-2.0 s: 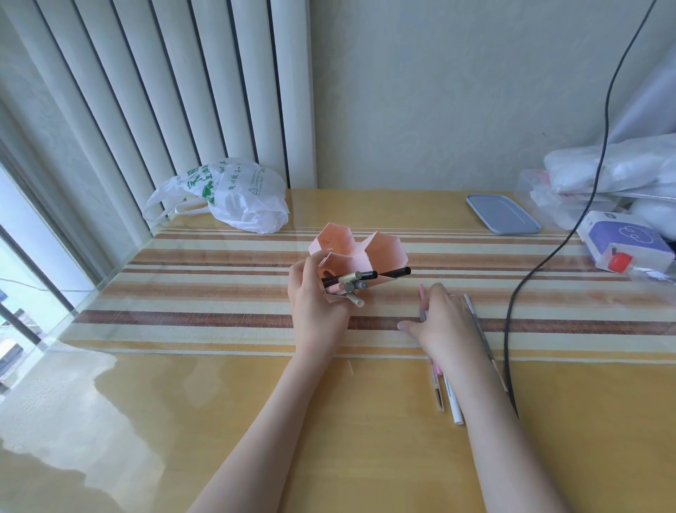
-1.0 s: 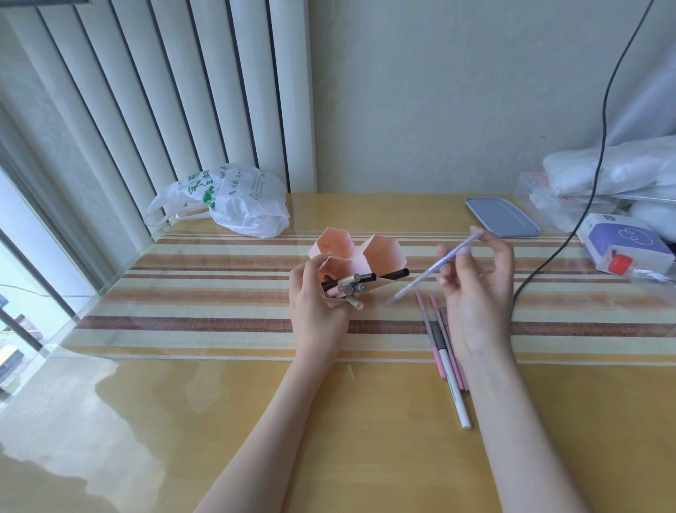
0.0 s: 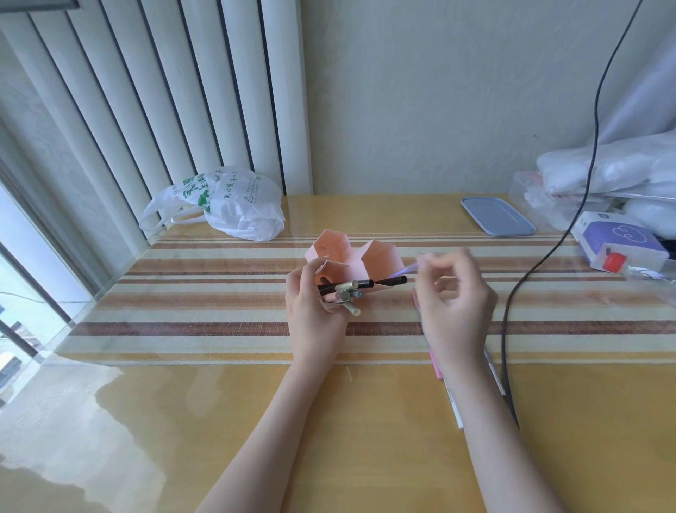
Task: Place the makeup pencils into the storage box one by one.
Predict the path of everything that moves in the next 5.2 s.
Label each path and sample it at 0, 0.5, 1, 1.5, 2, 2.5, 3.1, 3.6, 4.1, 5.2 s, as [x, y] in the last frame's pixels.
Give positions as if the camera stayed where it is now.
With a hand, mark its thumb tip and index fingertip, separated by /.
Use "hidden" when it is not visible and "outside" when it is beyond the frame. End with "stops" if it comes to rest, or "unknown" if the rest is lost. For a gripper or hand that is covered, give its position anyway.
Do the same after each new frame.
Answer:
thin lavender makeup pencil: [404, 271] [404, 272] [404, 272] [404, 272] [405, 272] [405, 272] [405, 273] [404, 273] [388, 275] hidden
pink and white makeup pencil: [431, 353] [431, 353] [407, 303] [390, 306] [396, 306] [396, 341] [368, 333] [402, 299] [443, 267] [392, 277]
left hand: [346, 304]/[329, 258] [342, 303]/[329, 258] [343, 304]/[329, 258] [342, 305]/[328, 259] [344, 306]/[328, 259] [343, 306]/[328, 259] [339, 305]/[328, 257] [342, 305]/[329, 258] [330, 305]/[321, 258] [329, 304]/[318, 258]
right hand: [426, 262]/[427, 269] [450, 273]/[447, 264] [413, 300]/[419, 284] [403, 308]/[398, 294] [402, 298]/[411, 277] [427, 288]/[413, 279] [363, 331]/[376, 335] [400, 297]/[408, 305] [415, 270]/[485, 211] [392, 270]/[391, 275]

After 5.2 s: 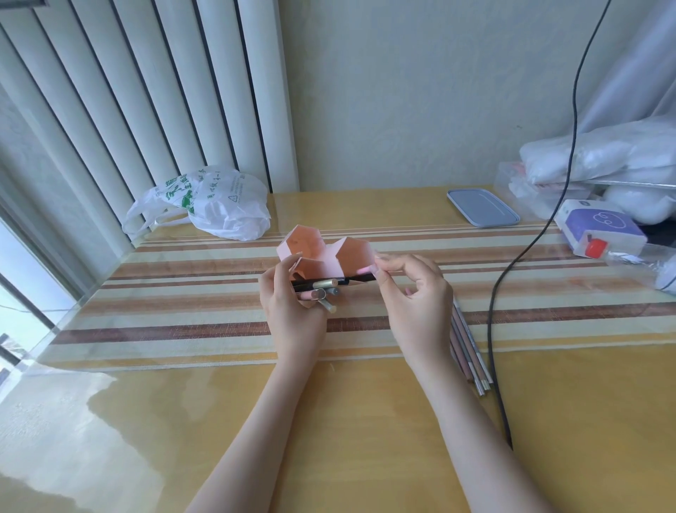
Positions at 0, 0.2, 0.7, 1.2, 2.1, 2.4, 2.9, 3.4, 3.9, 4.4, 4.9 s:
pink and white makeup pencil: hidden hidden [405, 302] [401, 298] [399, 260] [416, 269] [416, 254] [384, 261] [374, 264] [367, 257] [367, 256]
right hand: [376, 264]/[376, 269] [410, 251]/[396, 243] [413, 305]/[405, 292] [406, 300]/[409, 296] [404, 262]/[409, 255] [428, 247]/[451, 205] [437, 243]/[477, 224] [420, 246]/[427, 248] [399, 256]/[400, 260] [396, 268]/[390, 262] [326, 353]/[333, 347]

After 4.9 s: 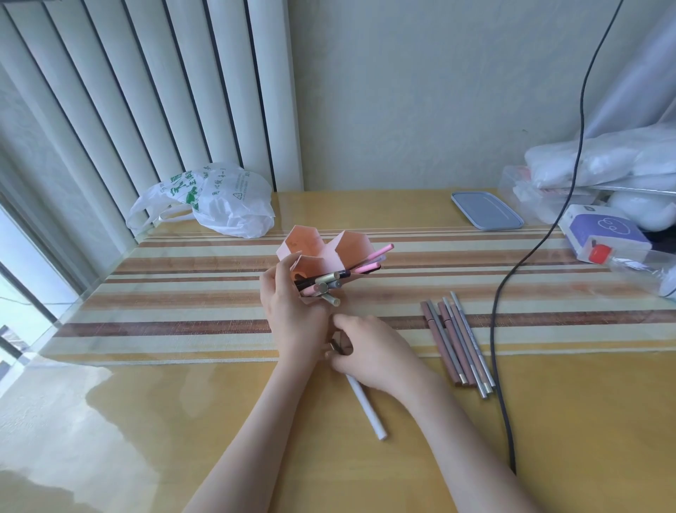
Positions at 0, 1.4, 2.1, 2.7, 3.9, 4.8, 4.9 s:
white makeup pen with dark cap: [359, 391] [341, 273] [328, 276] [328, 275] [316, 278] hidden hidden
dusty pink makeup pencil: [440, 342] [440, 342] [432, 316] [428, 304] [377, 259] [324, 283] [323, 283]
gray makeup pencil: [448, 343] [448, 343] [448, 343] hidden hidden [425, 304] [423, 305]
right hand: [329, 352]/[336, 346] [376, 267]/[384, 272] [375, 268]/[368, 268] [431, 306]/[432, 304] [403, 252]/[435, 245] [431, 305]/[438, 277] [433, 307]/[438, 284]

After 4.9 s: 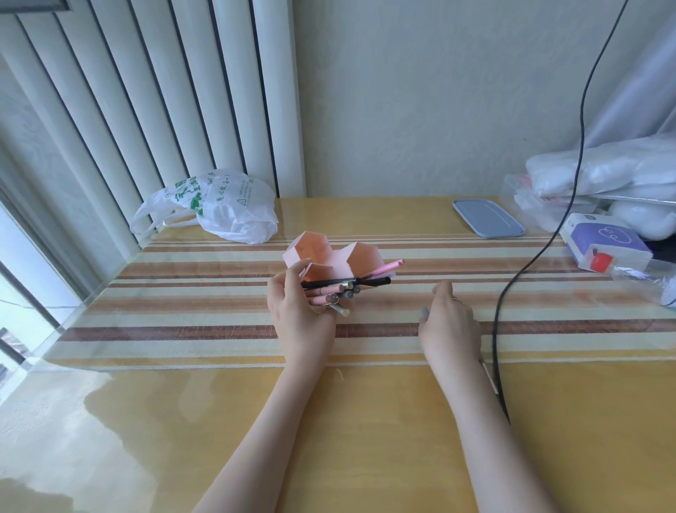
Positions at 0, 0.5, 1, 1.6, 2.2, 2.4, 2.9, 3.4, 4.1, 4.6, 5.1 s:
gray makeup pencil: [426, 312] [392, 302] [390, 273] [330, 291] [332, 284] [332, 284] [332, 285] [333, 284] [334, 282] hidden hidden
dusty pink makeup pencil: [462, 354] [462, 354] [462, 354] [462, 354] hidden hidden hidden [389, 343] [380, 263] [344, 284] [333, 287]
slim silver makeup pencil: [475, 363] [475, 363] [475, 363] [475, 363] [475, 363] [475, 363] [475, 363] [475, 363] [475, 363] [447, 359] [431, 357]
left hand: [329, 310]/[312, 261] [325, 310]/[312, 261] [330, 309]/[315, 261] [322, 308]/[313, 261] [332, 312]/[315, 261] [334, 311]/[314, 261] [329, 311]/[314, 262] [329, 310]/[314, 261] [333, 309]/[313, 261] [337, 309]/[325, 262] [335, 304]/[319, 262]
right hand: [436, 315]/[440, 291] [406, 270]/[407, 254] [419, 254]/[444, 242] [356, 289]/[351, 287] [435, 304]/[431, 268] [431, 312]/[425, 288] [439, 321]/[430, 294] [394, 286]/[387, 280] [436, 258]/[445, 257] [372, 277]/[376, 283] [379, 276]/[368, 264]

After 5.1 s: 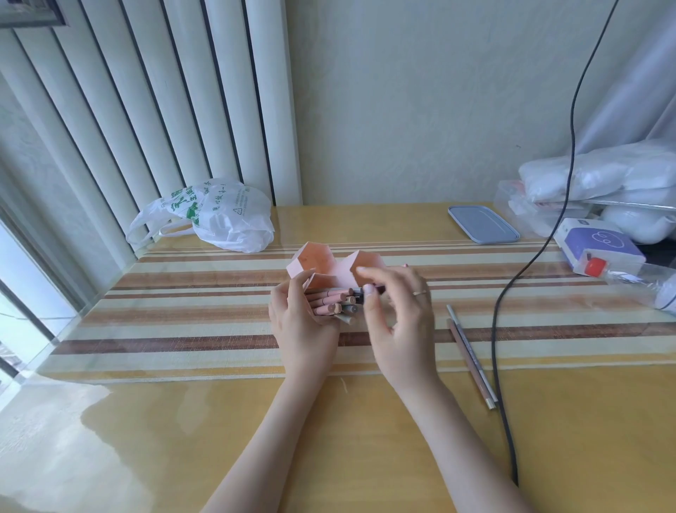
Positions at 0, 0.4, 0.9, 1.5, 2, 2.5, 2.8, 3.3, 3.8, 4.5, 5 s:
slim silver makeup pencil: [429, 367] [420, 365] [383, 332] [429, 267] [366, 286] [376, 287] [376, 286] [377, 286] [374, 285] [386, 297] [385, 296]
peach makeup pencil: [471, 364] [471, 364] [471, 364] [471, 364] [471, 364] [446, 376] [436, 380] [425, 385] [374, 319] [382, 272] [340, 295]
right hand: [374, 285]/[363, 273] [408, 327]/[412, 315] [388, 302]/[391, 273] [462, 263]/[492, 248] [379, 282]/[380, 283] [447, 281]/[447, 255] [442, 323]/[441, 294] [424, 328]/[416, 299] [394, 283]/[394, 263] [417, 262]/[429, 252] [369, 284]/[360, 279]

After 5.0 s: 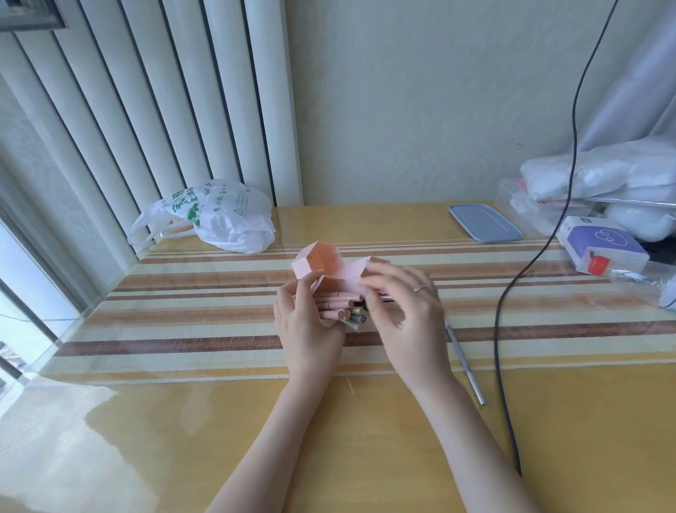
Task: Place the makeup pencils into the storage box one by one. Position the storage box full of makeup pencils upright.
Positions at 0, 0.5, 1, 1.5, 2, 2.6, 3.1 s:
pink hexagonal storage box: [339, 277] [337, 277] [335, 276] [334, 275] [337, 277] [378, 304] [385, 310]
pink and white makeup pencil: hidden [388, 287] hidden hidden hidden [399, 246] [406, 257]
pink and white makeup pencil: [393, 281] [393, 280] [390, 275] [387, 272] [387, 289] [413, 246] [419, 263]
white makeup pen with dark cap: hidden hidden hidden hidden hidden [362, 265] [369, 281]
slim silver makeup pencil: [386, 296] [385, 295] [380, 290] [380, 290] [385, 296] [389, 244] [400, 255]
slim silver makeup pencil: [465, 362] [438, 344] [415, 329] [456, 272] [403, 276] [396, 244] [406, 254]
left hand: [335, 320]/[322, 272] [336, 318]/[320, 271] [330, 317]/[316, 271] [334, 315]/[316, 272] [337, 320]/[320, 271] [375, 309]/[350, 277] [373, 321]/[352, 312]
right hand: [371, 284]/[361, 279] [442, 333]/[436, 294] [404, 294]/[399, 263] [502, 262]/[524, 262] [434, 263]/[437, 268] [418, 268]/[408, 250] [439, 286]/[424, 281]

